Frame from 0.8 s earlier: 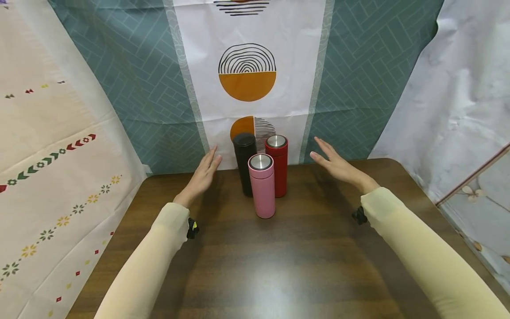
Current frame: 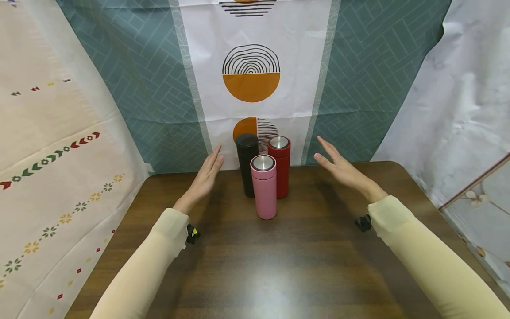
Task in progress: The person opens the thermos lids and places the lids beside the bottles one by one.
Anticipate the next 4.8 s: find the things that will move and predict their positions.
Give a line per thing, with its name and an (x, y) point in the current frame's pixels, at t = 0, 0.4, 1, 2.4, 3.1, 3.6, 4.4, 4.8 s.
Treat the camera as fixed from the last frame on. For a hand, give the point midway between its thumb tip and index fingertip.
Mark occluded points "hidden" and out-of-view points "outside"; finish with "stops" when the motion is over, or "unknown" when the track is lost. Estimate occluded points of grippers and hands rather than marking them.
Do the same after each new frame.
left hand: (219, 150) (218, 150) (217, 149) (236, 166) (248, 174) (252, 177) (259, 179) (262, 180)
right hand: (315, 146) (314, 146) (310, 149) (295, 162) (287, 168) (284, 171) (282, 169) (280, 167)

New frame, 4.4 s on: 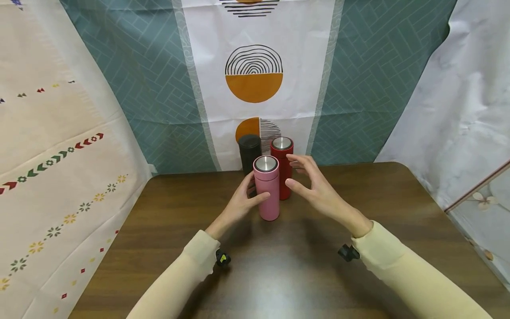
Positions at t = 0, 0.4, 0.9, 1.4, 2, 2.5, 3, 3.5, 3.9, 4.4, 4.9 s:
pink thermos bottle: (268, 195) (269, 195) (268, 195) (268, 195) (269, 195) (272, 194) (277, 199) (282, 204) (281, 201) stops
pink thermos lid with steel top: (266, 167) (266, 167) (266, 167) (266, 167) (267, 167) (269, 164) (276, 168) (281, 171) stops
left hand: (262, 180) (265, 181) (267, 183) (267, 183) (267, 182) (270, 181) (276, 185) (281, 188) stops

